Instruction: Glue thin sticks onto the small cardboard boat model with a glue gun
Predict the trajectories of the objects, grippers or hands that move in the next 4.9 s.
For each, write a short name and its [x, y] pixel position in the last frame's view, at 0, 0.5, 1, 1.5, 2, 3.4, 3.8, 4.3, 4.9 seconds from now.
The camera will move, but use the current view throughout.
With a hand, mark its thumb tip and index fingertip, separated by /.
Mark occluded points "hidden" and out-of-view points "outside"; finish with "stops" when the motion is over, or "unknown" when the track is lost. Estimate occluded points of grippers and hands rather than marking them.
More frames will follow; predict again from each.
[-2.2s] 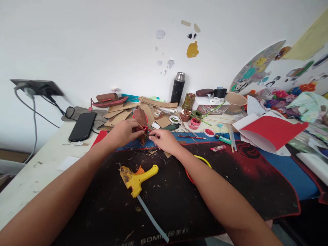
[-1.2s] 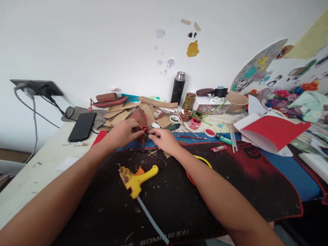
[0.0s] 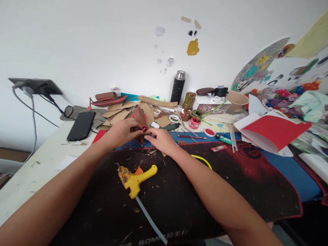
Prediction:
left hand: [143, 131]/[141, 132] [142, 131]/[142, 132] [137, 126]/[137, 126] [134, 131]/[135, 131] [136, 140]/[136, 132] [141, 135]/[137, 133] [141, 133]/[136, 133] [140, 133]/[136, 134] [140, 132]/[138, 131]

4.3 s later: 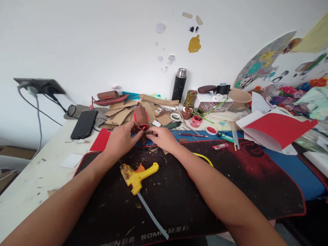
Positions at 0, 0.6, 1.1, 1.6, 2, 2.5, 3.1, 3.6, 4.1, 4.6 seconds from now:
left hand: [141, 131]/[138, 132] [141, 130]/[139, 129] [141, 130]/[136, 131] [142, 130]/[138, 132] [138, 127]/[138, 126] stops
right hand: [147, 135]/[145, 135] [147, 135]/[145, 134] [147, 135]/[145, 133] [147, 135]/[145, 134] [147, 135]/[145, 135] [146, 135]/[145, 135] [147, 135]/[145, 135] [146, 135]/[145, 134] [151, 128]/[149, 129] [151, 130]/[149, 131]

